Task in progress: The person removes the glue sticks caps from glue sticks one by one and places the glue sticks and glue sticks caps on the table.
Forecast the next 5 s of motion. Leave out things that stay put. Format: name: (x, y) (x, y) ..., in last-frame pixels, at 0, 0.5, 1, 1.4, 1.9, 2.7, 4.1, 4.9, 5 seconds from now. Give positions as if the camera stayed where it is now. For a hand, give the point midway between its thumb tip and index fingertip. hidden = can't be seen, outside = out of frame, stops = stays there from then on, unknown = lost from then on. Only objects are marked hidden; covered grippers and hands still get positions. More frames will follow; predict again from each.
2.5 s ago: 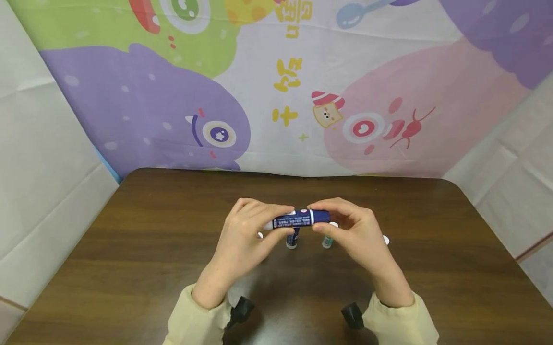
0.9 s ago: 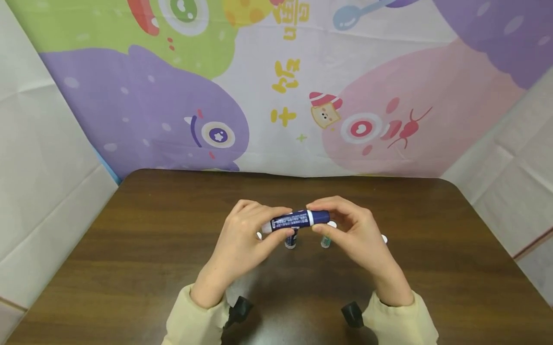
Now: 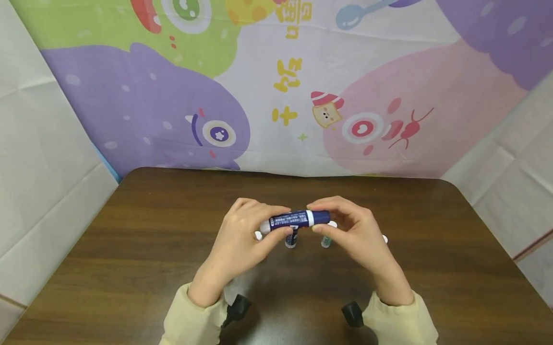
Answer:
dark blue glue stick: (287, 221) (287, 221) (284, 219) (279, 215) (277, 209) (274, 204) (286, 242) (283, 253) (283, 253)
dark blue glue stick cap: (321, 218) (321, 218) (327, 213) (326, 213) (325, 211) (322, 216) (314, 245) (309, 258) (309, 258)
left hand: (288, 219) (288, 218) (283, 216) (278, 212) (275, 206) (268, 203) (286, 238) (283, 248) (284, 249)
right hand: (307, 216) (308, 217) (314, 214) (314, 213) (313, 211) (309, 216) (307, 241) (302, 255) (302, 256)

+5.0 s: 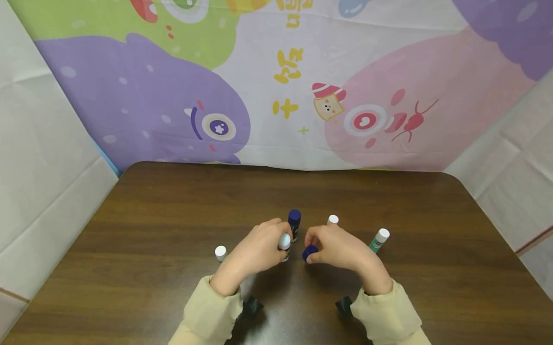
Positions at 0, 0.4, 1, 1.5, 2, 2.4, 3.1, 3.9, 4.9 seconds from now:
dark blue glue stick: (295, 231) (295, 231) (295, 231) (295, 231) (295, 231) (295, 231) (295, 231) (292, 232) (293, 220)
dark blue glue stick cap: (295, 217) (295, 217) (295, 217) (295, 217) (295, 217) (295, 217) (295, 217) (294, 218) (309, 211)
left hand: (285, 244) (284, 249) (284, 247) (285, 247) (286, 248) (287, 247) (287, 249) (279, 231) (287, 216)
right hand: (303, 251) (304, 254) (304, 254) (304, 255) (305, 257) (305, 257) (303, 250) (287, 216) (297, 211)

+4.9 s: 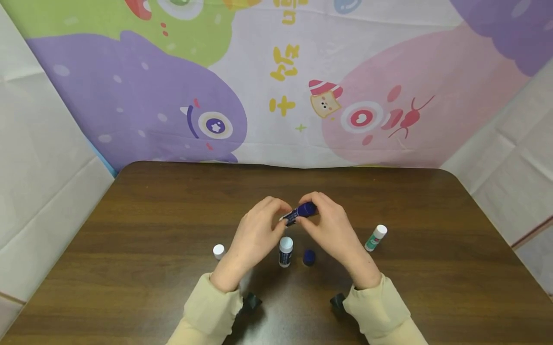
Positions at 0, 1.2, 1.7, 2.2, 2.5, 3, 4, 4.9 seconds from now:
dark blue glue stick: (290, 218) (292, 205) (290, 206) (288, 211) (287, 212) (288, 212) (286, 212) (281, 215)
dark blue glue stick cap: (307, 209) (317, 202) (315, 202) (308, 206) (307, 207) (308, 208) stops
left hand: (285, 214) (286, 204) (287, 203) (290, 207) (290, 207) (290, 207) (290, 208) (289, 213)
right hand: (295, 209) (306, 200) (303, 200) (298, 203) (297, 204) (297, 205) (297, 207) (296, 212)

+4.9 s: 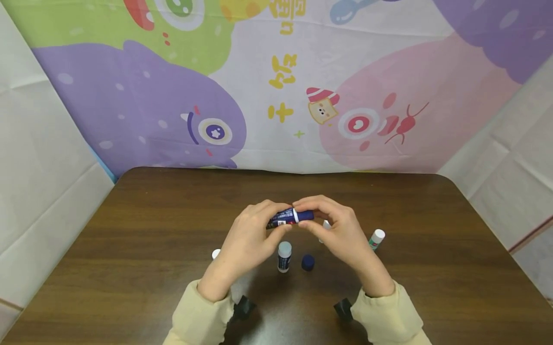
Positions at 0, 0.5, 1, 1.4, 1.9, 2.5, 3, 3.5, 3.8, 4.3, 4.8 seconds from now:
dark blue glue stick: (280, 218) (280, 217) (277, 217) (273, 215) (261, 208) (229, 195) (227, 200) (229, 207) (230, 210) (229, 219) (230, 222)
dark blue glue stick cap: (306, 215) (307, 214) (305, 213) (303, 212) (297, 205) (293, 211) (290, 215) (288, 219) (290, 219) (287, 224) (287, 227)
left hand: (288, 216) (287, 215) (283, 214) (278, 214) (265, 206) (233, 193) (228, 197) (229, 200) (229, 205) (228, 213) (230, 215)
right hand: (295, 216) (295, 215) (294, 214) (292, 211) (288, 203) (283, 209) (281, 214) (279, 217) (281, 217) (280, 221) (281, 223)

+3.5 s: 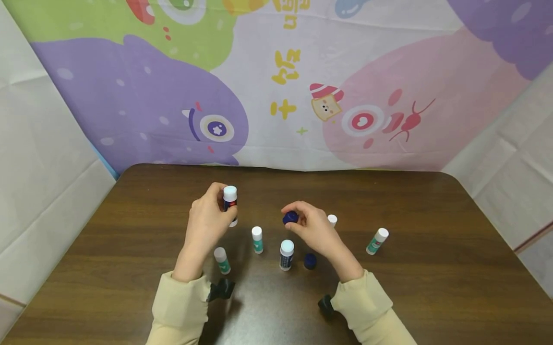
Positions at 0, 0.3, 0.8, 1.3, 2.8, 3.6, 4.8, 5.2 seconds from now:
dark blue glue stick: (231, 205) (232, 208) (231, 217) (232, 220) (234, 225) (236, 233) hidden hidden
dark blue glue stick cap: (290, 218) (293, 217) (290, 222) (289, 225) (290, 234) stops
left hand: (231, 198) (230, 204) (230, 211) (231, 214) (234, 220) (239, 207) (248, 217) (250, 218)
right hand: (281, 215) (283, 216) (283, 220) (283, 222) (283, 231) (281, 220) (255, 237) (259, 233)

